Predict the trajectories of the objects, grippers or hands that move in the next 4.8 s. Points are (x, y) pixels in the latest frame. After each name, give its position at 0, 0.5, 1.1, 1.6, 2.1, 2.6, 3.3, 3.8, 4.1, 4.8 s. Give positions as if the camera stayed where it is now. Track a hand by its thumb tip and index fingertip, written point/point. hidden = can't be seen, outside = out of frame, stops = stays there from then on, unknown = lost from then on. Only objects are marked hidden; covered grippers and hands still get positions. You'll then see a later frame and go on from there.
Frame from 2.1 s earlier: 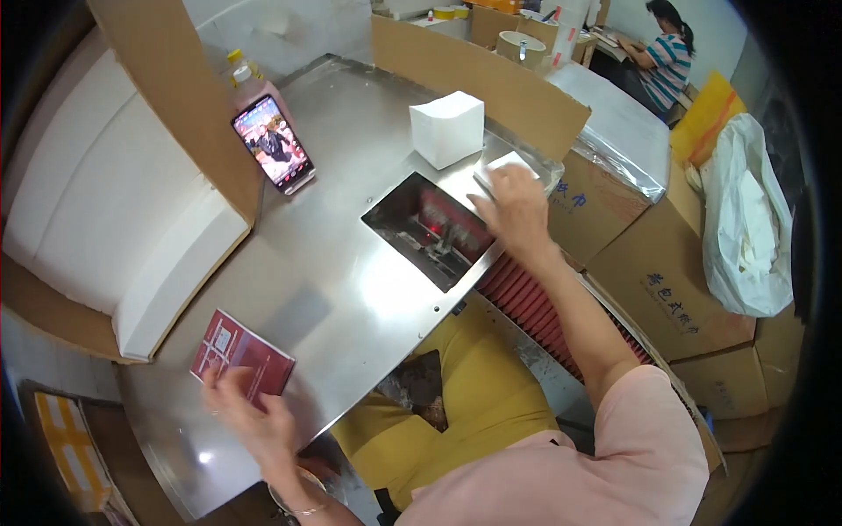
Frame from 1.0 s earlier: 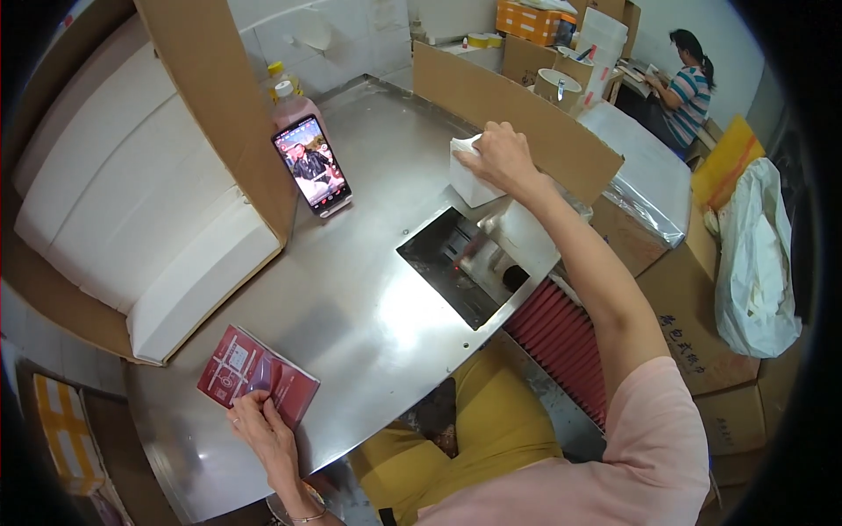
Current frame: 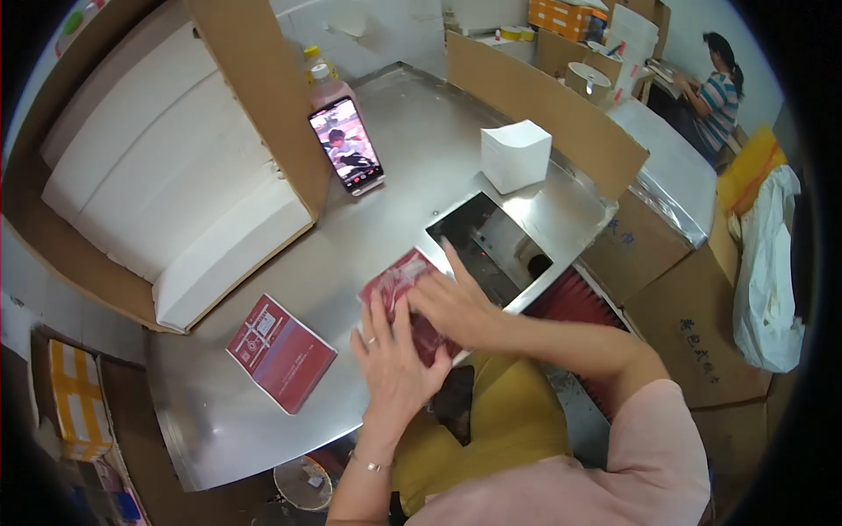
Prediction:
red printed tissue pouch: (410, 305) (408, 318) (399, 311) (431, 320) (410, 290) (389, 273) (497, 247) hidden hidden hidden
red printed tissue pouch: (282, 352) (282, 352) (282, 352) (282, 352) (282, 352) (282, 352) (280, 341) (422, 324) (423, 313) (409, 308)
short stack of white tissues: (514, 156) (509, 168) (545, 192) (553, 198) stops
thin bunch of folded white tissues: (414, 283) (386, 310) (395, 321) hidden hidden hidden hidden hidden hidden hidden
thin bunch of folded white tissues: hidden hidden (546, 166) (449, 294) (413, 278) hidden hidden hidden hidden hidden
thin bunch of folded white tissues: hidden hidden hidden hidden hidden hidden hidden (553, 170) (427, 320) (412, 318)
left hand: (440, 347)/(397, 300) (437, 337)/(398, 310) (441, 351)/(395, 324) (434, 355)/(411, 319) (428, 339)/(401, 303) (418, 334)/(387, 279) (287, 366)/(273, 349) (425, 351)/(420, 329) (433, 362)/(405, 311) (412, 346)/(381, 305)
right hand: (419, 324)/(409, 310) (501, 167)/(505, 137) (541, 177)/(551, 184) (473, 323)/(457, 309) (418, 300)/(401, 280) (396, 289)/(391, 277) (540, 185)/(549, 178) (550, 190)/(545, 172) (436, 338)/(421, 323) (433, 318)/(412, 310)

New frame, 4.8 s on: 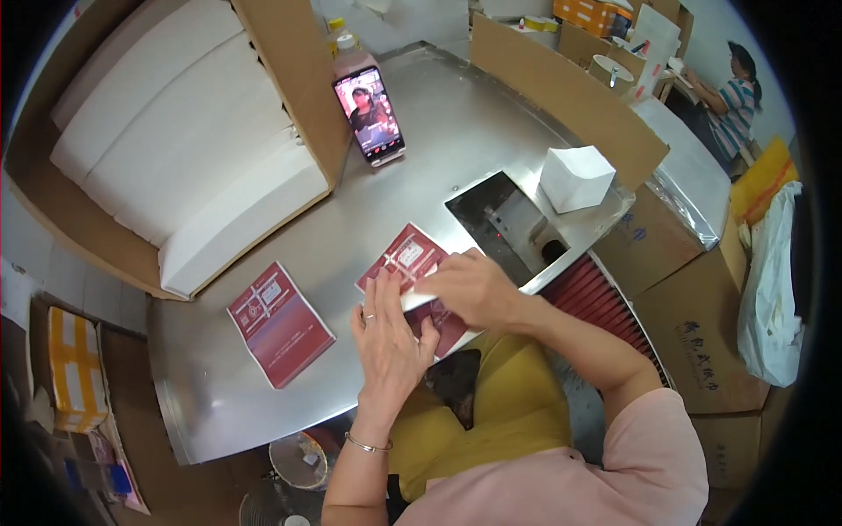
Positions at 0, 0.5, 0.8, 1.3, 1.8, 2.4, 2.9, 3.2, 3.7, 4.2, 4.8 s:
red printed tissue pouch: (421, 283) (390, 271) (410, 299) (411, 290) (426, 289) (499, 248) (524, 234) hidden hidden hidden hidden
red printed tissue pouch: (280, 323) (280, 323) (280, 323) (280, 323) (280, 323) (280, 323) (303, 310) (451, 294) (407, 300) (413, 289) (428, 287)
thin bunch of folded white tissues: (424, 293) (410, 295) (402, 296) hidden hidden hidden hidden hidden hidden hidden hidden
thin bunch of folded white tissues: hidden hidden hidden (570, 161) (442, 328) hidden hidden hidden hidden hidden hidden
thin bunch of folded white tissues: hidden hidden hidden hidden hidden hidden (572, 159) (555, 176) (405, 277) (406, 305) hidden
left hand: (421, 322)/(392, 277) (420, 319)/(367, 273) (426, 326)/(399, 290) (436, 330)/(394, 298) (437, 344)/(418, 302) (344, 356)/(346, 342) (307, 337)/(307, 331) (440, 324)/(445, 310) (431, 326)/(401, 284) (440, 329)/(391, 297) (445, 338)/(426, 277)
right hand: (444, 294)/(424, 285) (399, 300)/(392, 283) (520, 209)/(516, 192) (564, 172)/(568, 180) (465, 334)/(448, 318) (520, 226)/(518, 220) (569, 176)/(576, 186) (551, 204)/(546, 178) (460, 288)/(451, 269) (568, 183)/(571, 188) (437, 311)/(428, 293)

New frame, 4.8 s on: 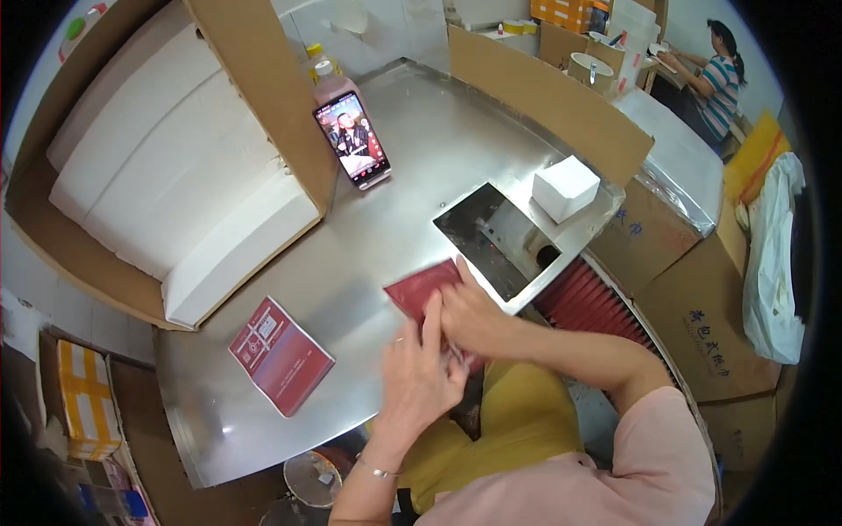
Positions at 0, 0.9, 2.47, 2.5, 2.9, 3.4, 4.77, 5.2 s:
red printed tissue pouch: (429, 302) (523, 240) hidden hidden hidden hidden hidden hidden
red printed tissue pouch: (282, 355) (278, 340) (428, 310) (428, 308) (423, 307) (478, 242) hidden hidden
red printed tissue pouch: hidden hidden (290, 358) (290, 358) (290, 358) (290, 358) (424, 282) (422, 305)
thin bunch of folded white tissues: hidden hidden (568, 174) (568, 173) (441, 353) hidden hidden hidden
left hand: (447, 352)/(425, 293) (288, 366)/(287, 362) (443, 338)/(408, 318) (441, 334)/(408, 317) (434, 361)/(412, 309) (402, 374)/(400, 355) (450, 338)/(407, 290) (441, 342)/(409, 307)
right hand: (439, 326)/(429, 309) (561, 181)/(572, 192) (565, 192)/(569, 189) (565, 192)/(568, 186) (459, 363)/(436, 349) (500, 255)/(501, 257) (415, 320)/(410, 305) (559, 194)/(566, 191)

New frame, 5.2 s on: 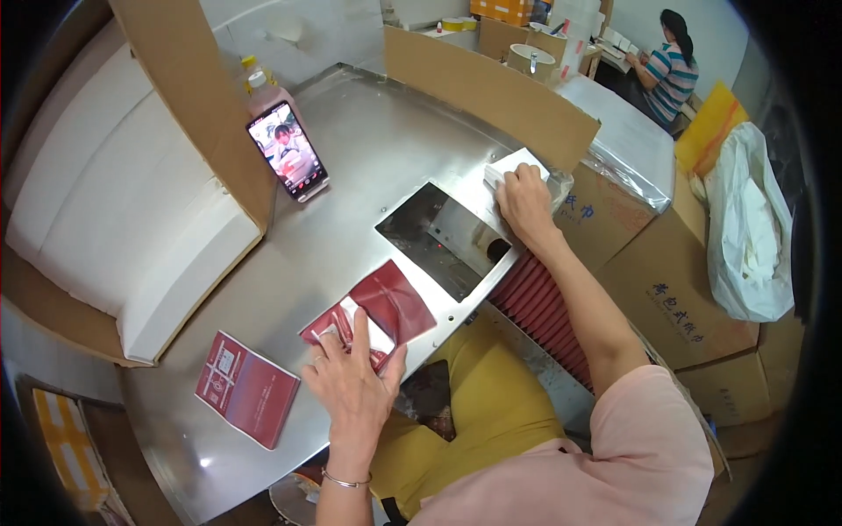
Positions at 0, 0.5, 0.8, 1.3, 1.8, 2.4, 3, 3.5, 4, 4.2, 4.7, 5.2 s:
red printed tissue pouch: (368, 320) (377, 318) (378, 318) (364, 282) (462, 234) hidden hidden hidden hidden hidden hidden hidden
red printed tissue pouch: (247, 388) (247, 388) (247, 388) (247, 388) (247, 388) (369, 332) (347, 336) (363, 334) (349, 346) (346, 356) stops
short stack of white tissues: (513, 174) (513, 174) (513, 174) (513, 174) (513, 174) (513, 174) (513, 174) (496, 200) (509, 189) stops
thin bunch of folded white tissues: hidden hidden hidden hidden (506, 171) (505, 170) (339, 316) hidden hidden hidden hidden hidden
left hand: (394, 355)/(356, 323) (410, 356)/(350, 329) (390, 348)/(367, 330) (391, 359)/(360, 310) (266, 422)/(251, 404) (378, 364)/(376, 345) (378, 358)/(335, 325) (385, 361)/(344, 342) (373, 363)/(334, 358) (362, 380)/(317, 362) (49, 226)/(15, 246) (34, 215)/(15, 237)
right hand: (499, 187)/(508, 182) (503, 177)/(509, 184) (513, 184)/(507, 165) (375, 300)/(374, 289) (488, 196)/(498, 193) (512, 185)/(503, 166) (384, 325)/(375, 312) (492, 207)/(486, 198) (498, 215)/(508, 189) (434, 216)/(440, 186) (102, 115)/(138, 42) (94, 125)/(114, 69)

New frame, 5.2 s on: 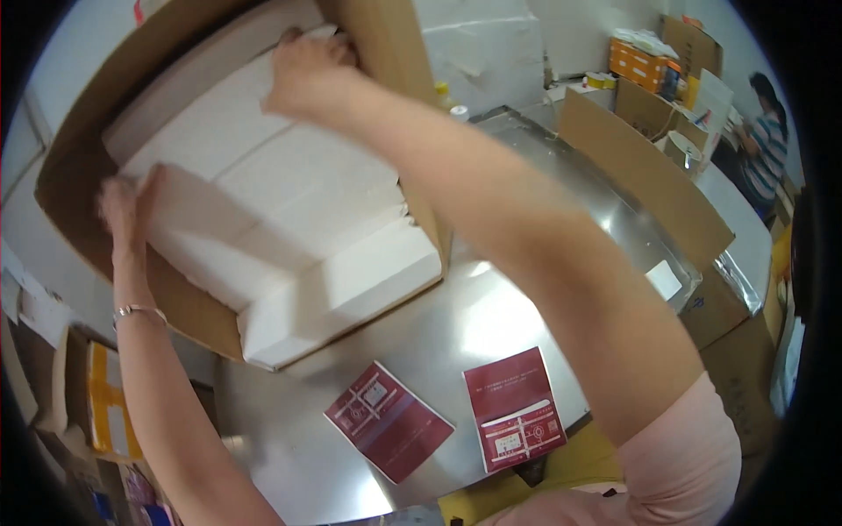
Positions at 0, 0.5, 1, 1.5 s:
long block of white tissues: (217, 121) (212, 133) (407, 287) (478, 280)
left hand: (155, 174)/(119, 187) (159, 177)/(123, 180) (320, 368)/(239, 364) (405, 321)/(353, 299)
right hand: (269, 104)/(297, 49) (270, 105)/(308, 37) (475, 268)/(512, 198) (539, 248)/(543, 209)

